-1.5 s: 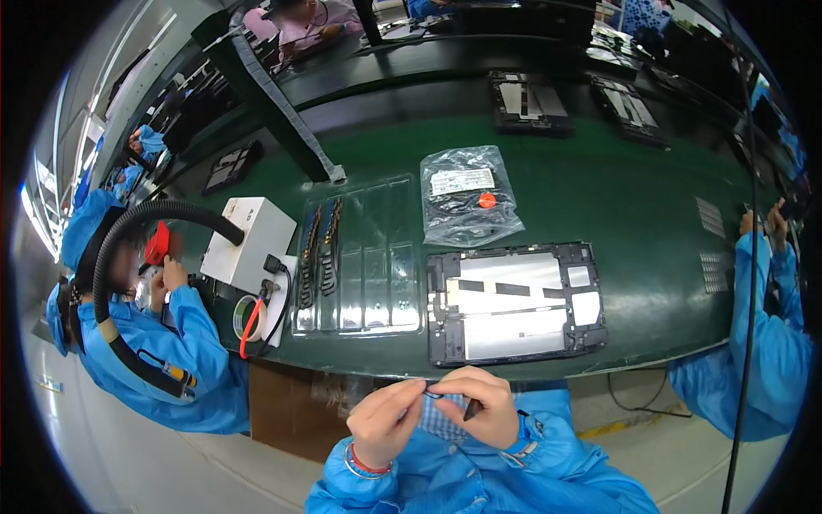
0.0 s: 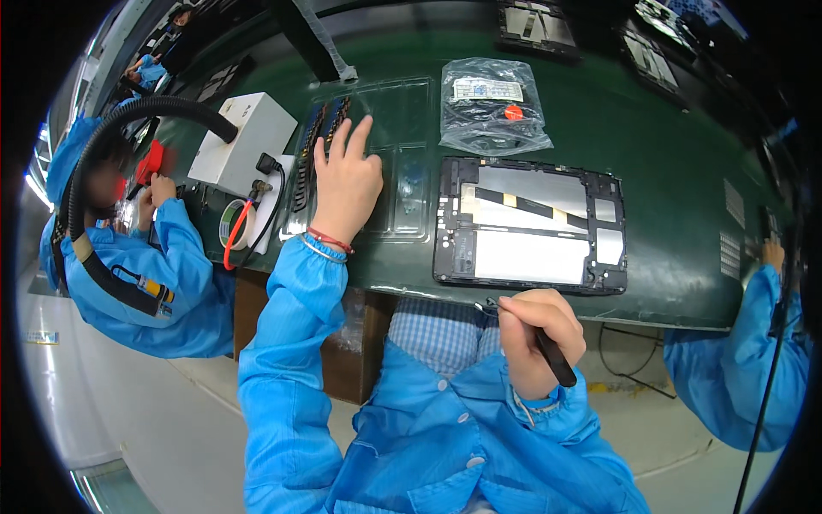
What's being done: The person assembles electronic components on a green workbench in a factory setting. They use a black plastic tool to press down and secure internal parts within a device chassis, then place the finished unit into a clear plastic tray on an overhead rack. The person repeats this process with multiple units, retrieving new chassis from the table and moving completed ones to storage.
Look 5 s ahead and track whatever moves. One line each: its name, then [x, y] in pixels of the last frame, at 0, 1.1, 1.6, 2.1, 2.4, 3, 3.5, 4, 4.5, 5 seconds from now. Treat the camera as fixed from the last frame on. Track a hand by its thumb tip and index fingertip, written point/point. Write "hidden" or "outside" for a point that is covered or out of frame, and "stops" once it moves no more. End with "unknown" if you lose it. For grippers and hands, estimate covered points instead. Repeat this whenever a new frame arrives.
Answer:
black plastic tweezers: [552, 355] [547, 214] [537, 210] [652, 199] [662, 198] [635, 179] [618, 181] [614, 177] [602, 181] [552, 200]
thin black flex cable: [487, 306] [542, 173] [573, 188] [604, 204] [586, 179] [574, 191] [576, 191] [586, 192] [560, 180] hidden
left hand: [371, 169]/[367, 169] [533, 176]/[536, 146] [533, 173]/[541, 143] [523, 191]/[546, 166] [512, 193]/[545, 169] [510, 187]/[536, 179] [522, 193]/[536, 184] [545, 207]/[548, 198] [519, 270]/[543, 263] [501, 309]/[527, 295]
right hand: [498, 315]/[503, 299] [562, 192]/[554, 174] [557, 189]/[553, 175] [630, 209]/[628, 189] [634, 195]/[630, 186] [618, 191]/[622, 182] [615, 193]/[617, 182] [612, 189]/[614, 178] [607, 183]/[584, 159] [570, 199]/[547, 179]

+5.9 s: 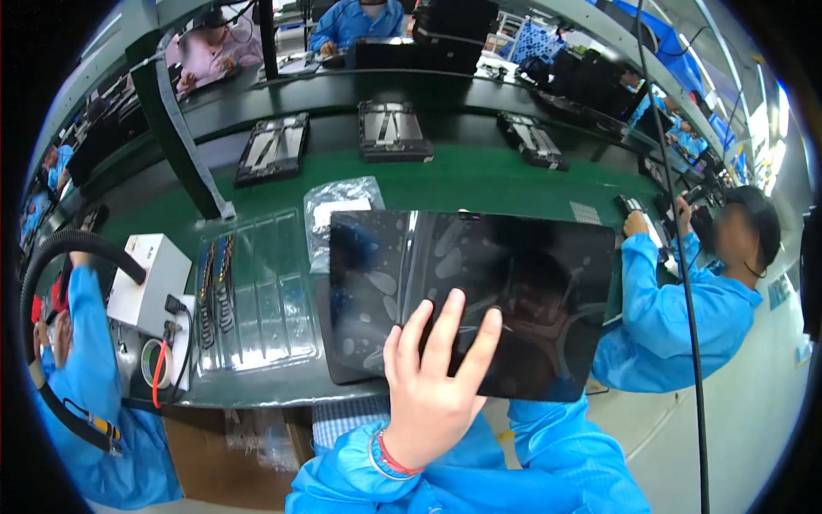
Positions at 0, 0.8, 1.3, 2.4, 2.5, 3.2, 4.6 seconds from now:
open tablet chassis: [469, 302] [378, 321] [381, 320] [437, 135] [437, 134] [397, 141] [329, 147]
open tablet chassis: [532, 139] [532, 139] [532, 139] [532, 139] [532, 139] [532, 139] [466, 130]
black plastic tweezers: hidden [438, 263] [416, 298] hidden hidden hidden hidden
left hand: [470, 373]/[491, 318] [455, 351]/[453, 335] [377, 414]/[365, 384] [443, 295]/[452, 261] [445, 293]/[454, 258] [450, 289]/[458, 253] [446, 285]/[451, 256]
right hand: [453, 300]/[456, 259] [450, 268]/[420, 244] [442, 295]/[415, 261] [500, 139]/[503, 145] [499, 138]/[503, 144] [460, 143]/[472, 148] [494, 159]/[499, 167]

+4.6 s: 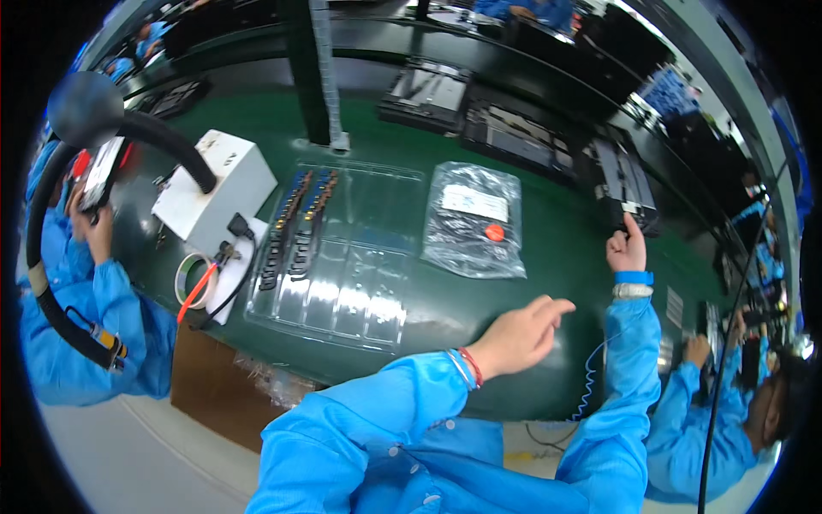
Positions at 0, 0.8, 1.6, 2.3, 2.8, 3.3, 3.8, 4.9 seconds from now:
open tablet chassis: [622, 177] [537, 386] [498, 350] stops
black plastic tweezers: hidden [603, 373] [550, 424] [532, 264] [527, 263] [522, 265] [591, 434] [274, 422]
left hand: [550, 329]/[569, 305] [490, 373]/[510, 329] [434, 400]/[447, 389] [485, 303]/[473, 276] [486, 299]/[473, 278] [489, 299]/[472, 279] [409, 404]/[421, 391] [204, 398]/[218, 397]
right hand: [627, 214]/[629, 225] [592, 378]/[567, 358] [536, 411]/[506, 421] [510, 266]/[510, 252] [506, 264]/[507, 248] [504, 265]/[503, 251] [542, 421]/[551, 406] [261, 434]/[250, 420]

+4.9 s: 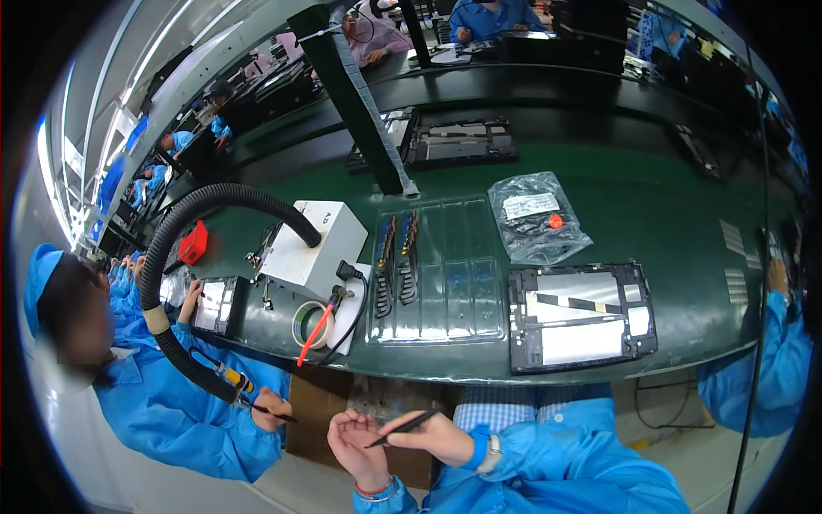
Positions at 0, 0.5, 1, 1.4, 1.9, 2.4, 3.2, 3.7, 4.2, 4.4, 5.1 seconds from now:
black plastic tweezers: [402, 428] [317, 396] [288, 395] [309, 402] [648, 246] [615, 256] [620, 258] [623, 246] [724, 297] [723, 374] [587, 374]
thin black flex cable: hidden hidden hidden hidden hidden hidden hidden hidden hidden [398, 247] [553, 392]
left hand: [330, 423]/[344, 419] [278, 422]/[279, 396] [259, 430]/[258, 406] [270, 428]/[269, 400] [564, 281]/[564, 260] [576, 283]/[573, 265] [574, 282]/[573, 253] [488, 285]/[487, 259] [399, 248]/[392, 240] [392, 246]/[387, 239] [544, 418]/[553, 405]
right hand: [390, 440]/[379, 431] [298, 405]/[295, 403] [269, 405]/[273, 409] [292, 414]/[287, 413] [622, 257]/[617, 244] [597, 269]/[592, 261] [599, 270]/[593, 262] [607, 252]/[601, 249] [699, 304]/[692, 309] [698, 376]/[691, 380] [551, 377]/[539, 369]

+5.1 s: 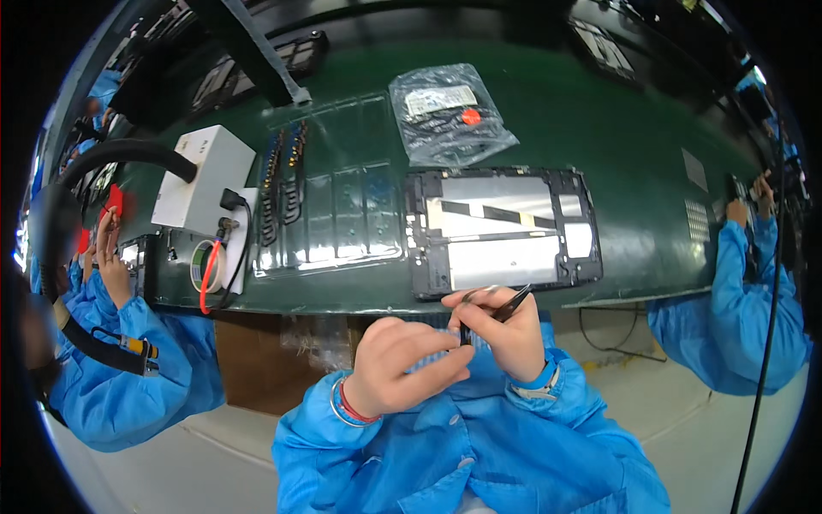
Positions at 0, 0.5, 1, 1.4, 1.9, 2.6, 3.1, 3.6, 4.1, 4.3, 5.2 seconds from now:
black plastic tweezers: [510, 306] [509, 330] [481, 347] [466, 337] [453, 346] [457, 357] [455, 356] [478, 357] [492, 369] [484, 372] [513, 376]
thin black flex cable: [465, 328] [474, 301] [493, 287] [474, 277] [412, 305] [435, 337] [428, 332] [433, 331] [436, 333] [429, 331] [454, 350]
left hand: [454, 360]/[462, 348] [460, 311]/[464, 295] [461, 317]/[470, 301] [447, 307]/[455, 300] [274, 352]/[271, 347] [399, 315]/[389, 292] [399, 319]/[392, 308] [422, 335]/[422, 338] [424, 336]/[423, 334] [417, 333]/[423, 327] [336, 248]/[336, 242]
right hand: [462, 307]/[446, 297] [468, 319]/[467, 297] [476, 322]/[477, 310] [464, 325]/[459, 311] [440, 340]/[431, 324] [448, 357]/[436, 337] [450, 359]/[432, 335] [446, 339]/[444, 324] [445, 349]/[448, 331] [438, 350]/[441, 331] [465, 351]/[463, 342]

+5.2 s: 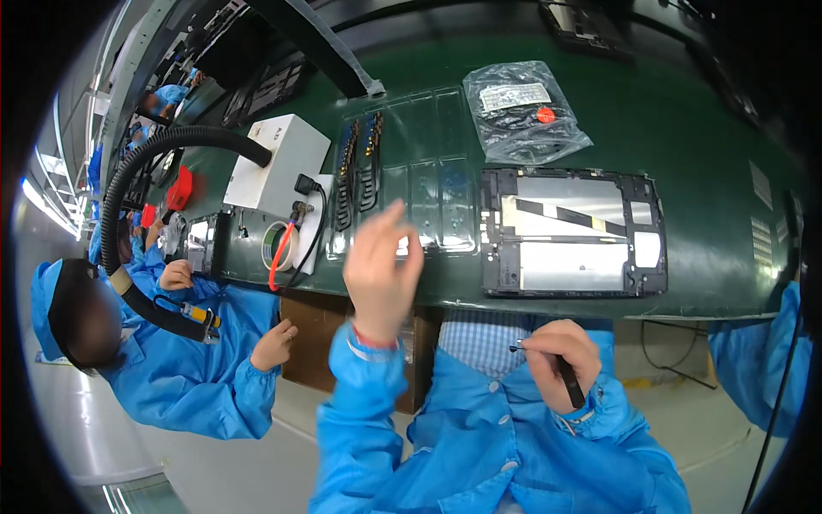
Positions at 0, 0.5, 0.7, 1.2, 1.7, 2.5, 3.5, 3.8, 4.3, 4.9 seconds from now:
open tablet chassis: [573, 233] [573, 233] [573, 233] [573, 233] [573, 233] [573, 233] [573, 233] [573, 233] [573, 233] [555, 248]
black plastic tweezers: [569, 380] [606, 386] [675, 361] [584, 198] [589, 215] [671, 197] [661, 198] [681, 194] [667, 303] [665, 316]
thin black flex cable: [516, 347] [561, 349] [637, 315] [570, 170] [573, 173] [608, 183] [623, 188] [635, 191] [608, 187] [608, 187]
left hand: [410, 237]/[411, 231] [417, 187]/[418, 171] [436, 178]/[434, 146] [570, 183]/[566, 155] [568, 187]/[568, 157] [566, 201]/[586, 165] [568, 215]/[572, 206] [585, 213]/[589, 196] [511, 303]/[538, 276] [367, 298]/[351, 275]
right hand: [526, 350]/[526, 340] [566, 355]/[568, 345] [641, 322]/[645, 313] [590, 177]/[585, 169] [595, 198]/[586, 180] [658, 192]/[659, 179] [650, 196]/[657, 173] [672, 191]/[673, 164] [669, 272]/[665, 252] [656, 283]/[655, 270]

